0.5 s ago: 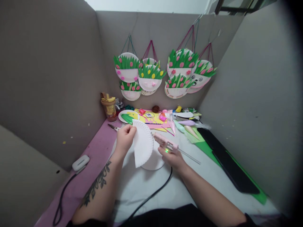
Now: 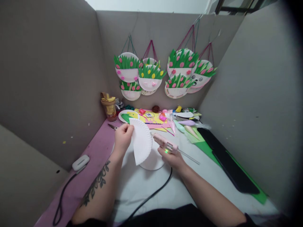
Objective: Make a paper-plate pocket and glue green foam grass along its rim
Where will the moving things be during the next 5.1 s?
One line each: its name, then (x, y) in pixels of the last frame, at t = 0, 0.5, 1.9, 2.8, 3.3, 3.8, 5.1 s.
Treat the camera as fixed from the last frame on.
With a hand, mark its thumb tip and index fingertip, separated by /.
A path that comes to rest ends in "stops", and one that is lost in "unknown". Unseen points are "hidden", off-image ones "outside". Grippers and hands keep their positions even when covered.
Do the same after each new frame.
white half paper plate: (141, 141) (140, 140) (136, 136) (136, 135) (135, 135) stops
pink hot glue gun: (167, 146) (166, 146) (164, 150) (163, 150) (163, 150) (162, 151) (157, 158)
left hand: (132, 127)/(130, 134) (130, 126)/(128, 133) (125, 125)/(124, 131) (125, 125)/(123, 130) (124, 125)/(123, 130) (123, 124)/(122, 130) (122, 124)/(121, 130)
right hand: (158, 148)/(155, 135) (158, 149)/(154, 136) (155, 155)/(152, 143) (156, 154)/(152, 144) (155, 155)/(151, 144) (156, 156)/(152, 151) (152, 162)/(157, 166)

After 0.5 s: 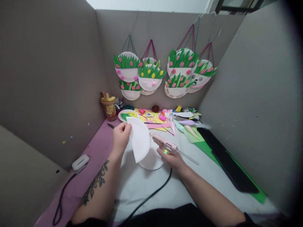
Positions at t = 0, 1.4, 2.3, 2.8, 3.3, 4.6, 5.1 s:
white half paper plate: (140, 139) (136, 135) (135, 135) stops
pink hot glue gun: (166, 146) (163, 150) (163, 149) (163, 149) (162, 151) (157, 158) (155, 160)
left hand: (129, 126)/(127, 133) (125, 124)/(124, 131) (125, 124)/(123, 130) (124, 124)/(122, 130) stops
right hand: (157, 148)/(154, 136) (155, 154)/(151, 143) (155, 154)/(152, 144) (155, 154)/(151, 144) (156, 155)/(152, 151) (152, 162)/(157, 165) (150, 164)/(153, 168)

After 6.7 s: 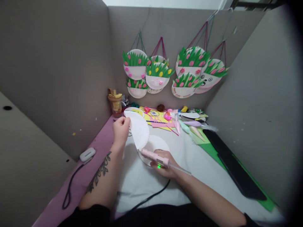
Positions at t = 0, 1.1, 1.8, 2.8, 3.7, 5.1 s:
white half paper plate: (139, 130) (137, 129) (115, 119) (127, 112) (174, 110) (170, 116)
whole white paper plate: (154, 148) (154, 148) (154, 148) (154, 148) (156, 151) (154, 117)
pink hot glue gun: (158, 159) (158, 156) (163, 136) hidden (116, 132) (116, 132)
left hand: (128, 120)/(128, 125) (126, 119)/(126, 125) (104, 115)/(103, 120) (118, 114)/(119, 118) (144, 140)/(141, 136) (145, 128)/(141, 118)
right hand: (152, 162)/(154, 165) (154, 161)/(156, 164) (157, 139)/(156, 138) unknown

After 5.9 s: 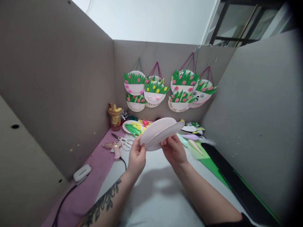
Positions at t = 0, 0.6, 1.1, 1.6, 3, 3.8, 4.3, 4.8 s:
white half paper plate: (165, 134) (161, 133) (165, 134) (170, 137) (172, 137) stops
whole white paper plate: (157, 130) (155, 127) (158, 128) (163, 133) (170, 133) stops
left hand: (147, 145)/(143, 135) (146, 143)/(142, 133) (149, 147)/(150, 136) (152, 153)/(156, 139) (153, 155)/(159, 142) stops

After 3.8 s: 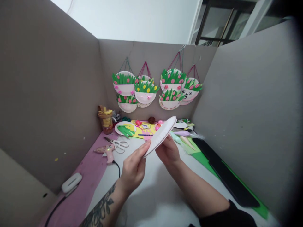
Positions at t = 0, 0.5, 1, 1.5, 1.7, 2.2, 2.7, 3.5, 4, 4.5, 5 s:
white half paper plate: (162, 138) (162, 139) (161, 138) (153, 137) (149, 140) (147, 143) (148, 143) (156, 143) stops
whole white paper plate: (160, 135) (160, 135) (159, 135) (152, 132) (149, 135) (147, 138) (147, 140) (156, 140) stops
left hand: (144, 157)/(151, 144) (144, 158)/(151, 144) (145, 157)/(150, 144) (135, 158)/(135, 134) (134, 152)/(136, 135) (140, 150)/(141, 138) (142, 149)/(143, 143) (145, 154)/(149, 149) stops
right hand: (160, 136)/(161, 136) (161, 136)/(160, 137) (161, 135)/(161, 137) (154, 139)/(155, 142) (153, 143)/(153, 148) (151, 146)/(154, 152) (150, 147)/(149, 149) (154, 147)/(152, 150) (152, 148)/(148, 149) stops

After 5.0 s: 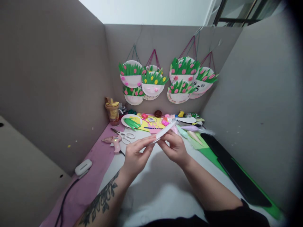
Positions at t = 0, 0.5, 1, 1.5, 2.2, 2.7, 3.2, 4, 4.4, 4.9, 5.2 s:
white half paper plate: (164, 134) (164, 134) (159, 136) (153, 140) (154, 134) (154, 138) stops
whole white paper plate: (164, 131) (164, 131) (159, 133) (153, 134) (154, 131) (154, 135) stops
left hand: (152, 144)/(157, 140) (153, 144)/(158, 140) (150, 143)/(155, 138) (149, 141)/(148, 130) (144, 136)/(137, 126) (145, 139)/(138, 130) (145, 140)/(143, 131) (141, 137)/(139, 131) (143, 138)/(141, 133) (144, 138)/(141, 133) (145, 139)/(143, 134)
right hand: (160, 140)/(155, 141) (160, 140)/(155, 142) (158, 138)/(160, 140) (161, 135)/(160, 135) (167, 132)/(166, 130) (168, 137)/(170, 138) (165, 140)/(162, 139) (168, 134)/(167, 136) (165, 135)/(164, 137) (164, 134)/(163, 136) (160, 135)/(159, 135)

